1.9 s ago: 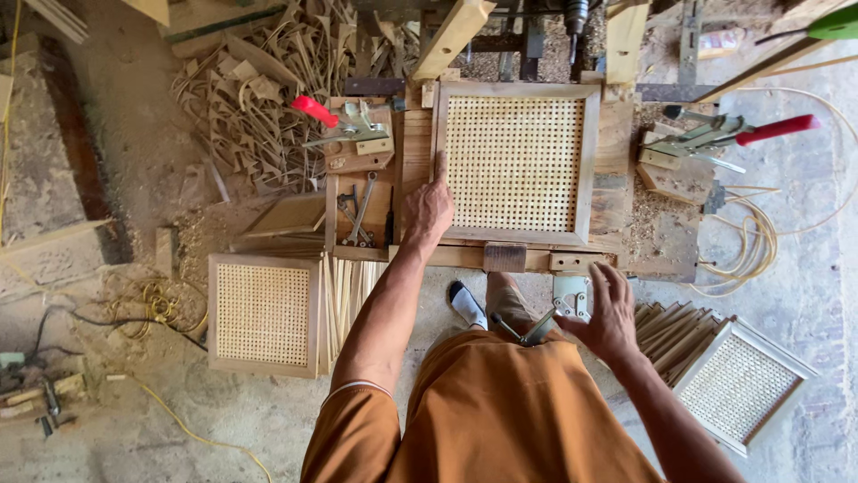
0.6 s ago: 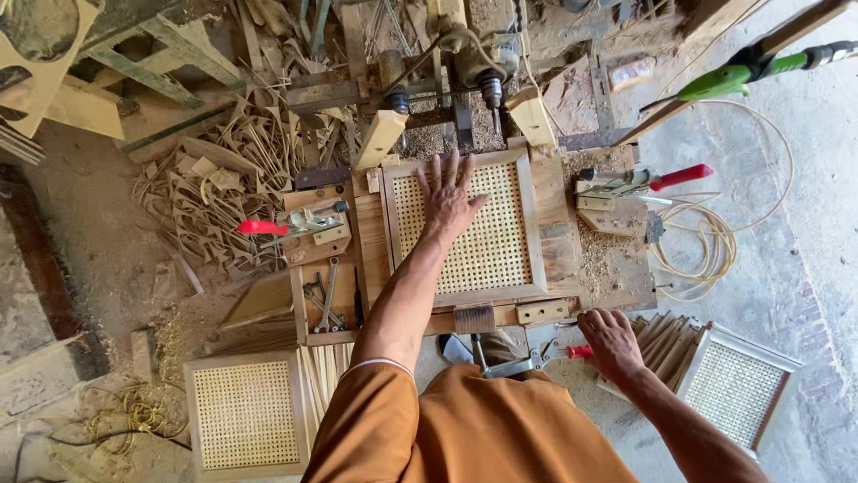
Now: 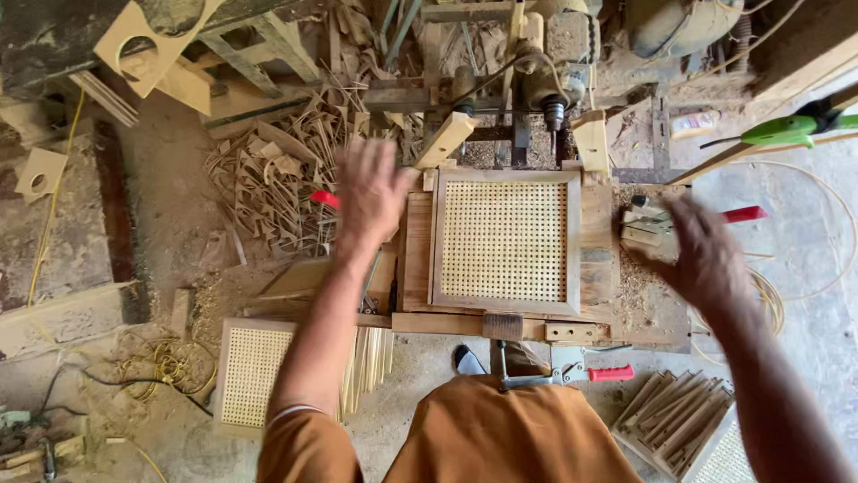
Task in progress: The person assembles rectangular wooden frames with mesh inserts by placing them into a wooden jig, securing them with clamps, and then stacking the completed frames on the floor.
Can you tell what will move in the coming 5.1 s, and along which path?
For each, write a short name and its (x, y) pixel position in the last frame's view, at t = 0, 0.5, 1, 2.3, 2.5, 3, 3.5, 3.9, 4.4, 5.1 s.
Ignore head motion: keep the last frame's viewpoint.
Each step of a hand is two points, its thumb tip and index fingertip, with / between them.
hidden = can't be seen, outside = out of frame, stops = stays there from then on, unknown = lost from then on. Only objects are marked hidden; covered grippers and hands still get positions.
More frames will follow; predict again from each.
red-handled hold-down toggle clamp: (328, 201) (368, 205) (371, 207) (368, 205) (367, 203) (370, 203) (371, 203) (369, 199) (365, 208) (346, 228)
red-handled hold-down toggle clamp: (731, 216) (657, 213) (644, 213) (645, 210) (646, 210) (650, 213) (652, 209) (647, 206) (653, 218) (693, 243)
sliding wooden jig table: (509, 262) (509, 262) (507, 251) (507, 250) (506, 247) (509, 246) (510, 246) (506, 244) (509, 251) (505, 276)
left hand: (419, 166)/(394, 146) (342, 199)/(334, 214) (346, 190)/(339, 207) (348, 190)/(337, 211) (349, 190)/(337, 212) (349, 184)/(337, 207) (349, 183)/(341, 206) (351, 183)/(340, 207) (338, 186)/(320, 217) (446, 294)/(424, 289)
right hand: (631, 255)/(665, 197) (677, 239)/(697, 226) (662, 228)/(678, 229) (667, 230)/(684, 230) (668, 227)/(684, 226) (670, 231)/(685, 231) (671, 229)/(686, 229) (664, 228)/(682, 227) (686, 241)/(712, 244) (571, 404)/(580, 382)

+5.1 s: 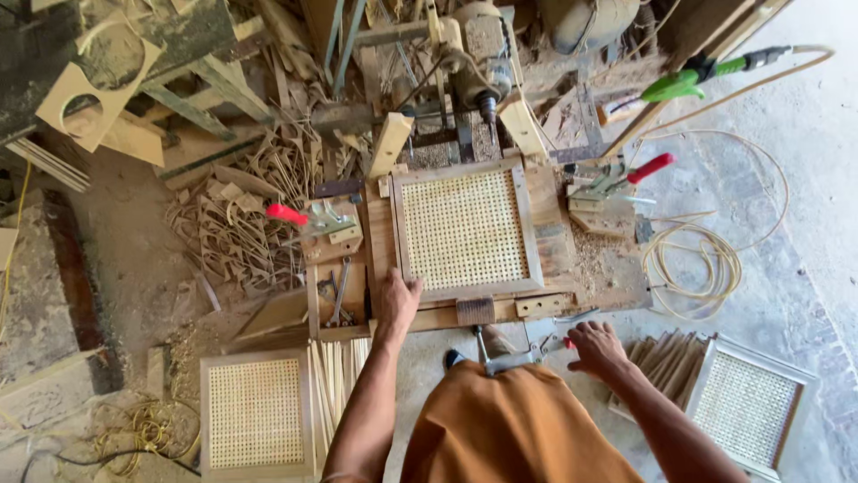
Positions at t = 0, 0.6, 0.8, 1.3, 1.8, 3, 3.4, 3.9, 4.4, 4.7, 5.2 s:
wooden frame with cane mesh: (464, 229) (487, 241) (580, 312) (498, 318) (435, 290) (466, 228) stops
red-handled push toggle clamp: (539, 347) (550, 349) (550, 349) (550, 349) (550, 349) (550, 349) (550, 349) (550, 349) (541, 344) (545, 339) (554, 337)
left hand: (423, 275)/(401, 273) (425, 293)/(413, 290) (481, 369)/(464, 348) (440, 362)/(370, 304) (377, 350)/(380, 366) (417, 261)/(403, 266) (420, 260)/(396, 239) (416, 255)/(399, 233) (413, 257)/(396, 234) (416, 256)/(398, 235) (373, 164)/(360, 149)
right hand: (559, 363)/(564, 341) (600, 335)/(618, 320) (666, 407)/(769, 350) (571, 338)/(589, 331) (585, 251)/(577, 246) (536, 281)/(559, 230) (534, 287)/(541, 246) (532, 308)/(550, 255) (591, 357)/(591, 295) (591, 340)/(580, 303) (579, 201)/(597, 140)

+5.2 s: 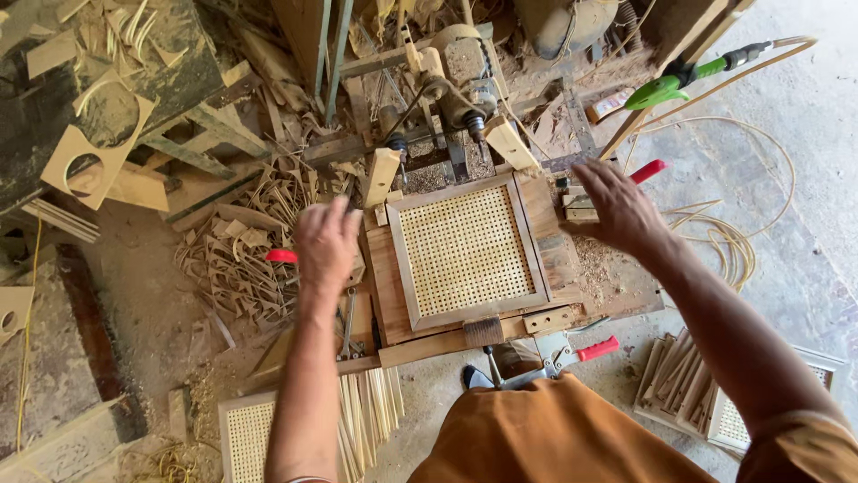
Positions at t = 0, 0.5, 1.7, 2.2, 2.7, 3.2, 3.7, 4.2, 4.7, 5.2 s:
red-handled hold-down toggle clamp: (287, 256) (330, 251) (333, 251) (333, 250) (332, 251) (334, 252) (333, 252) (324, 253) (301, 259) (301, 259)
red-handled hold-down toggle clamp: (635, 177) (578, 197) (577, 199) (578, 199) (578, 199) (579, 200) (576, 198) (586, 198) (614, 187) (614, 187)
left hand: (357, 212)/(344, 199) (308, 251)/(299, 267) (311, 250)/(303, 269) (310, 249)/(304, 269) (311, 249)/(305, 269) (311, 249)/(304, 269) (313, 249)/(307, 268) (301, 248)/(287, 276) (339, 275)/(321, 280) (402, 306)/(392, 311)
right hand: (565, 225)/(576, 165) (607, 215)/(610, 195) (604, 208)/(609, 201) (603, 210)/(611, 203) (603, 210)/(611, 203) (603, 209)/(611, 202) (599, 209)/(609, 203) (618, 216)/(630, 204) (586, 264)/(607, 246) (568, 380)/(587, 384)

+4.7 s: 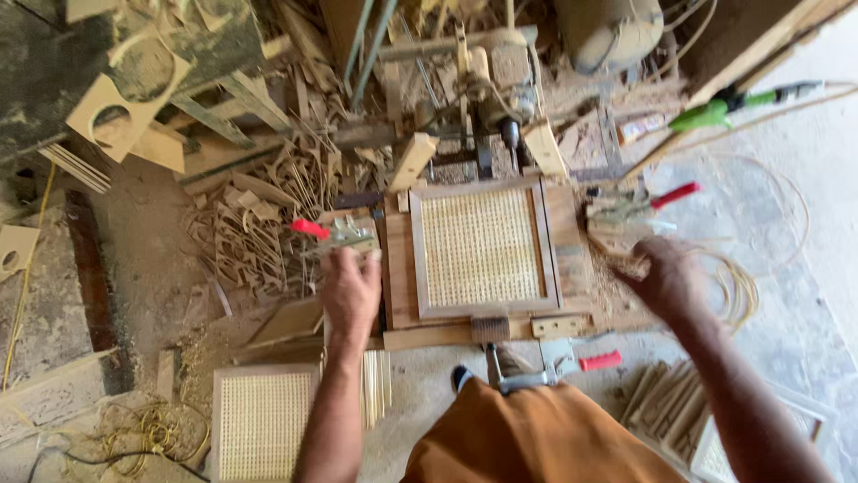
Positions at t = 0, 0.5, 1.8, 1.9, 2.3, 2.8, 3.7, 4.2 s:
wooden frame with cane mesh: (481, 248) (475, 245) (793, 457) stops
wooden frame with cane mesh: (263, 424) (263, 424) (263, 424) (263, 424) (263, 424) (223, 468) (498, 373) (497, 343)
red-handled push toggle clamp: (562, 365) (555, 370) (572, 386) stops
left hand: (375, 249)/(356, 252) (422, 292)/(411, 296) (442, 391)/(436, 370) (420, 388)/(415, 372) outside outside (407, 454)/(413, 451) (438, 430)/(435, 397)
right hand: (615, 270)/(638, 255) (575, 386)/(593, 392) outside outside (659, 414)/(664, 399) unknown

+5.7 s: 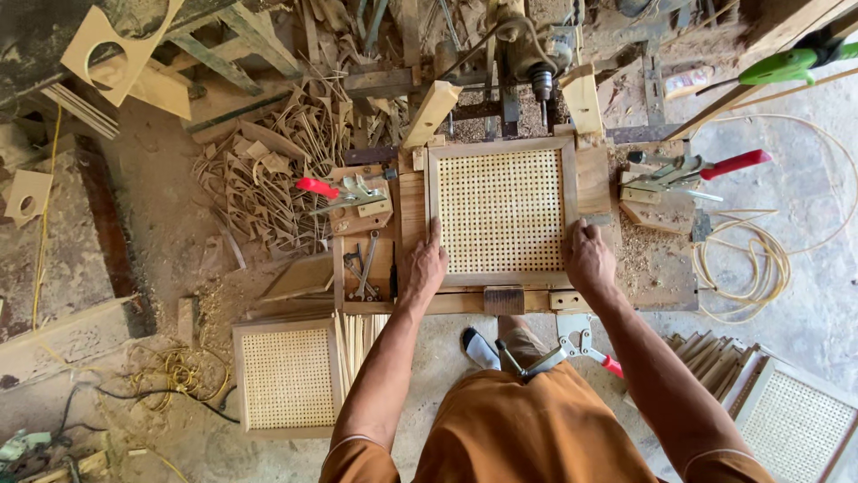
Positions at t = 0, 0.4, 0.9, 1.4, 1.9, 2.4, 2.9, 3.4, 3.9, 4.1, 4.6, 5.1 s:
red-handled hold-down toggle clamp: (345, 193) (345, 193) (345, 193) (345, 193) (359, 190) (368, 195) (363, 191) stops
red-handled hold-down toggle clamp: (688, 172) (688, 172) (688, 172) (688, 172) (650, 172) (639, 180) stops
left hand: (442, 250)/(434, 217) (442, 248)/(430, 215) (440, 246)/(430, 215) (420, 194)/(401, 171) (342, 176)/(326, 201) (349, 187)/(330, 204) (343, 182)/(329, 203) (342, 179)/(329, 200) (343, 176)/(329, 199) stops
right hand: (565, 238)/(582, 223) (588, 379)/(617, 303) (608, 351)/(609, 307) (601, 263)/(619, 213) (672, 193)/(700, 160) (661, 193)/(675, 190) stops

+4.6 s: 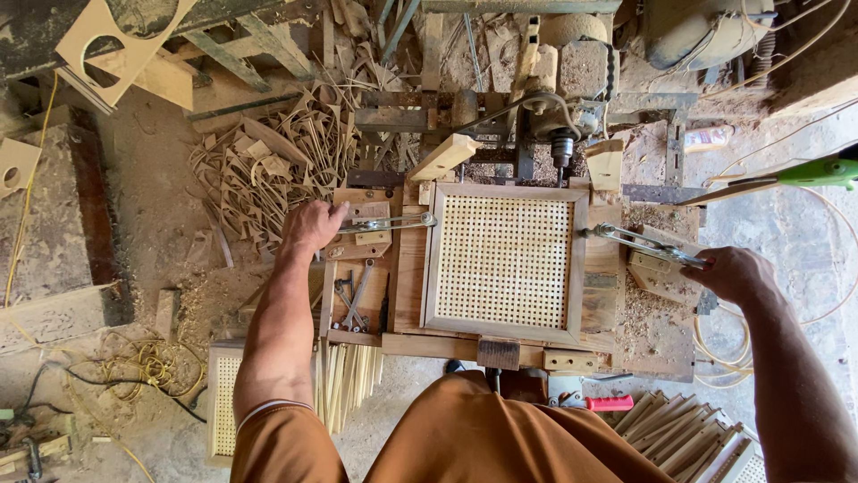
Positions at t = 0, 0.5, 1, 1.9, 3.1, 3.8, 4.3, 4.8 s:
wooden frame with cane mesh: (504, 262) (504, 262) (504, 262) (504, 262) (503, 441) (411, 331) (471, 310) (497, 262)
red-handled hold-down toggle clamp: (365, 224) (366, 223) (367, 230) (339, 236) stops
red-handled hold-down toggle clamp: (656, 246) (654, 246) (648, 260) (700, 273) stops
left hand: (345, 206)/(328, 231) (346, 205)/(327, 230) (345, 214)/(327, 237) (421, 303)/(401, 309) outside (334, 400)/(346, 401) (388, 351)/(392, 356) (433, 292)/(421, 298)
right hand: (680, 272)/(696, 263) (681, 271)/(695, 263) (675, 278)/(687, 272) (607, 408)/(613, 395) outside outside outside (544, 376)/(594, 327)

